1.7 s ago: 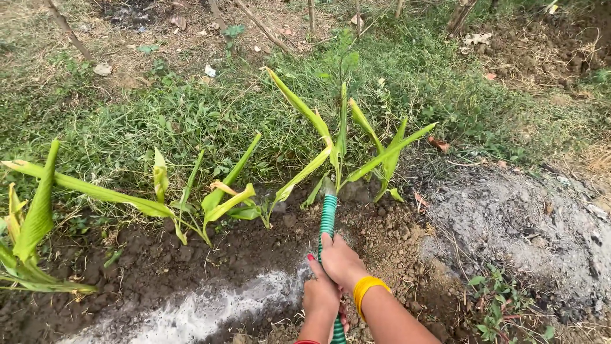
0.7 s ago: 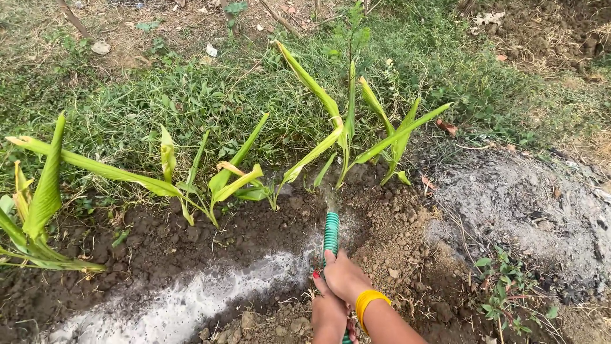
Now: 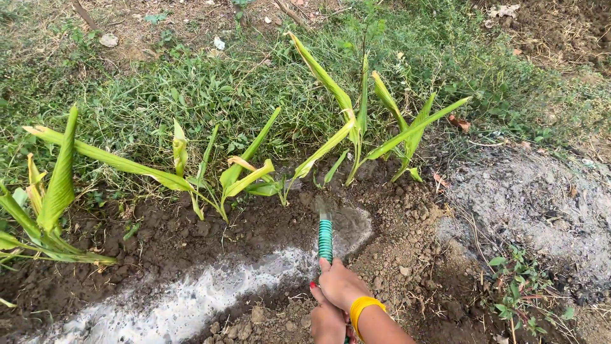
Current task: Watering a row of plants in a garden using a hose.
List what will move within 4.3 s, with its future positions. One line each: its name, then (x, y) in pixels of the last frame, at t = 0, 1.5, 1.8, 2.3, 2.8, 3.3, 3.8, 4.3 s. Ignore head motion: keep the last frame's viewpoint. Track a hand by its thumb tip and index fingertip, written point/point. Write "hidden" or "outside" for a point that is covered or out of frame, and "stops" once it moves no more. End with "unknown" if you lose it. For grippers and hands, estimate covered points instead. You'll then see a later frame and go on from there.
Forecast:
green ribbed hose: (326, 248) (340, 264) (359, 258) (358, 252) (374, 290) (396, 293) (402, 294) (412, 287)
left hand: (311, 284)/(345, 317) (331, 296)/(362, 331) (344, 289)/(380, 324) (348, 276)/(372, 312) (371, 289)/(356, 277) (405, 299)/(385, 266) (409, 306)/(399, 273) (360, 264)/(361, 248)
right hand: (325, 259)/(332, 268) (337, 274)/(344, 284) (357, 268)/(362, 274) (355, 256)/(357, 268) (363, 252)/(368, 259) (374, 241)/(374, 225) (381, 244)/(378, 246) (391, 261)/(396, 267)

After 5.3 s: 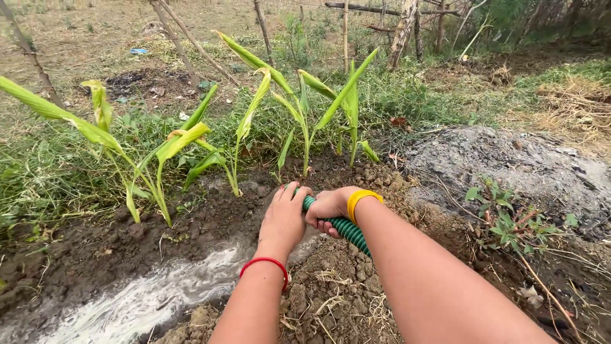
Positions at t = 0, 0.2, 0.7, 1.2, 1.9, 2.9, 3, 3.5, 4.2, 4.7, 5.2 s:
green ribbed hose: (342, 226) (338, 228) (334, 227) (324, 214) (318, 215) (311, 218) (311, 221) (309, 224) (312, 228) (313, 229) (332, 240)
left hand: (302, 212)/(308, 193) (306, 220)/(308, 195) (301, 222)/(304, 193) (282, 197)/(283, 180) (292, 210)/(298, 193) (283, 212)/(294, 192) (286, 213)/(294, 194) (288, 215)/(289, 196) (288, 217)/(287, 204) (287, 219)/(289, 202) (274, 217)/(284, 197)
right hand: (313, 227)/(317, 220) (311, 227)/(316, 223) (310, 226)/(313, 226) (301, 216)/(303, 219) (304, 200)/(306, 218) (298, 223)/(299, 221) (297, 223)/(299, 221) (292, 226)/(292, 226) (294, 232)/(293, 229) (295, 236)/(292, 220) (290, 234)/(298, 229)

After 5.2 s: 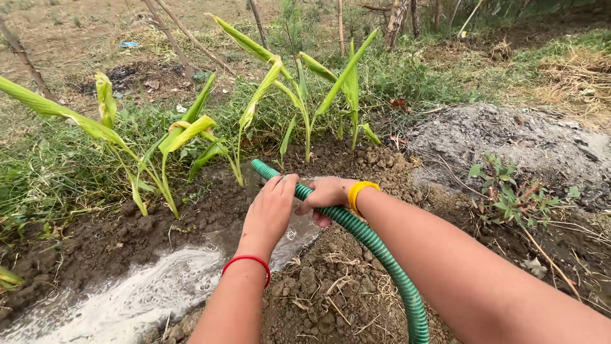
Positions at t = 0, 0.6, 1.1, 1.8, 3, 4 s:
green ribbed hose: (344, 220) (335, 219) (287, 192) (280, 188) (286, 190) (325, 220)
left hand: (286, 199)/(295, 179) (282, 193)/(287, 182) (278, 194)/(281, 179) (277, 193)/(280, 178) (267, 200)/(284, 181) (267, 200)/(275, 184)
right hand: (302, 215)/(310, 210) (284, 198)/(294, 199) (284, 203)/(294, 204) (285, 201)/(294, 201) (271, 202)/(295, 207) (291, 224)/(297, 213)

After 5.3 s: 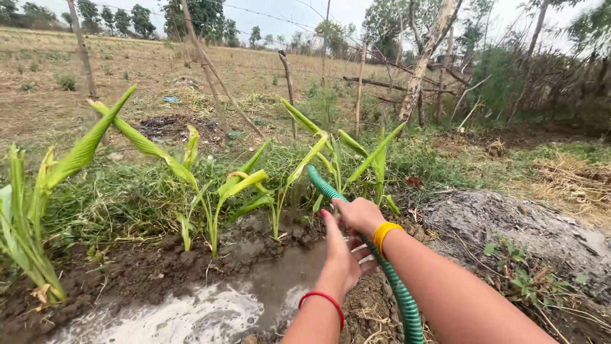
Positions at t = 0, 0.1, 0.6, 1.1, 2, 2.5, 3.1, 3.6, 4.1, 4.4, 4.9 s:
green ribbed hose: (376, 252) (374, 254) (376, 244) (358, 214) (369, 222) (379, 219) (403, 227) (379, 227) (368, 218) (374, 221) (383, 223)
left hand: (322, 213)/(345, 219) (328, 212)/(363, 219) (351, 207)/(363, 220) (372, 236)/(366, 240) (360, 198)/(375, 217) (393, 194)/(381, 191) (399, 194)/(391, 191) (374, 196)/(369, 196) (370, 215)/(366, 212) (380, 217)/(371, 216) (393, 207)/(378, 199)
right hand: (336, 200)/(348, 223) (331, 196)/(345, 216) (344, 210)/(347, 218) (350, 187)/(350, 189) (358, 198)/(358, 201) (371, 179)/(371, 190) (389, 177)/(385, 189) (362, 183)/(361, 188) (364, 194)/(361, 197) (369, 199)/(367, 200) (368, 195)/(369, 199)

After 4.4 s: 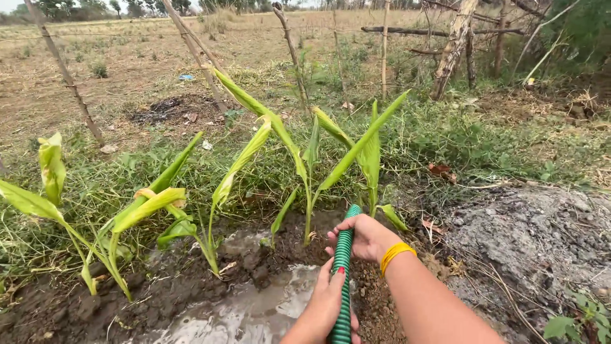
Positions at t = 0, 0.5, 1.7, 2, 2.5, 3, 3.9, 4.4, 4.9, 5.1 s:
green ribbed hose: (342, 268) (350, 280) (340, 287) (338, 286) (330, 273) (328, 276) (326, 296) (334, 300) stops
left hand: (344, 272)/(336, 260) (358, 264)/(340, 240) (351, 273)/(339, 248) (352, 282)/(338, 252) (348, 295)/(322, 252) (348, 294)/(321, 252) (339, 278)/(303, 229) (329, 238)/(319, 232) (322, 241)/(317, 234) (325, 245)/(319, 237)
right hand: (340, 226)/(339, 227) (337, 222)/(338, 229) (326, 212)/(329, 227) (322, 216)/(333, 236) (316, 221)/(333, 244) (314, 224)/(324, 240) (302, 227)/(305, 235) (318, 194)/(315, 203) (309, 212)/(312, 226) (312, 217)/(319, 235)

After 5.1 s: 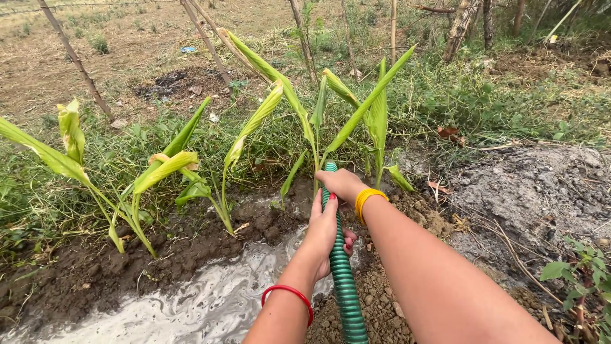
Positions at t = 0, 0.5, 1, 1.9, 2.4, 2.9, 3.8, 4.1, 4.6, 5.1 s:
green ribbed hose: (337, 250) (336, 250) (316, 247) (307, 248) (312, 249) (317, 250) (316, 249) (316, 250) (315, 248) (311, 238)
left hand: (331, 196)/(325, 191) (330, 199)/(326, 194) (305, 194)/(300, 188) (266, 204)/(276, 203) (254, 195)/(259, 187) (259, 194)/(265, 183) (266, 199)/(275, 187) (268, 205)/(277, 191) (268, 207)/(279, 195) (270, 212)/(281, 201)
right hand: (318, 174)/(326, 192) (317, 180)/(328, 196) (298, 168)/(304, 195) (266, 193)/(272, 200) (268, 199)/(265, 205) (271, 196)/(269, 201) (272, 194)/(270, 198) (271, 197)/(270, 192) stops

